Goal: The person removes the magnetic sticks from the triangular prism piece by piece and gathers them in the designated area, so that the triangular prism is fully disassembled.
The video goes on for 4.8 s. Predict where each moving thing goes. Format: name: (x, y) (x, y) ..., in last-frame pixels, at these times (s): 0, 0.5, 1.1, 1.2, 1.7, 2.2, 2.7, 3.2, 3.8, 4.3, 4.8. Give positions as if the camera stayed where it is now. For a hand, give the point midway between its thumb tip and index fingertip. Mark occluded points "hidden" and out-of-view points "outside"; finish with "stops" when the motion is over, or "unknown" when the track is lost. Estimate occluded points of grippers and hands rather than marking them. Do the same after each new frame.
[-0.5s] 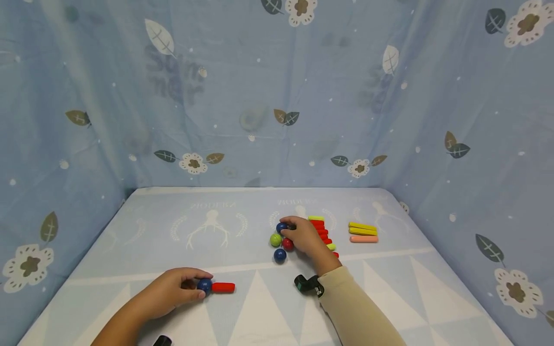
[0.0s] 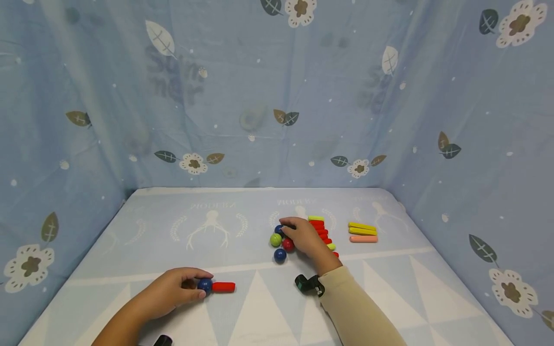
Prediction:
short red magnetic stick: (223, 286) (223, 286) (223, 286) (223, 286) (225, 285) (224, 285) (223, 286) (231, 269) (287, 219) (325, 213) (319, 214)
right hand: (278, 225) (282, 219) (249, 231) (239, 240) (218, 288) (222, 287) (223, 289) (230, 270) (288, 219) (326, 212) (323, 215)

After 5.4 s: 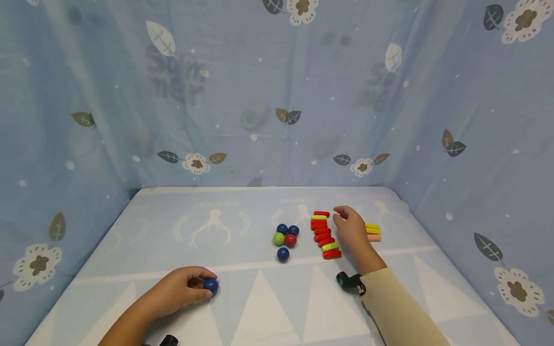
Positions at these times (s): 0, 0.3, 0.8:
dark blue magnetic ball: (210, 286) (220, 281) (260, 260)
left hand: (211, 287) (222, 283) (259, 262)
right hand: (331, 213) (325, 219) (322, 227)

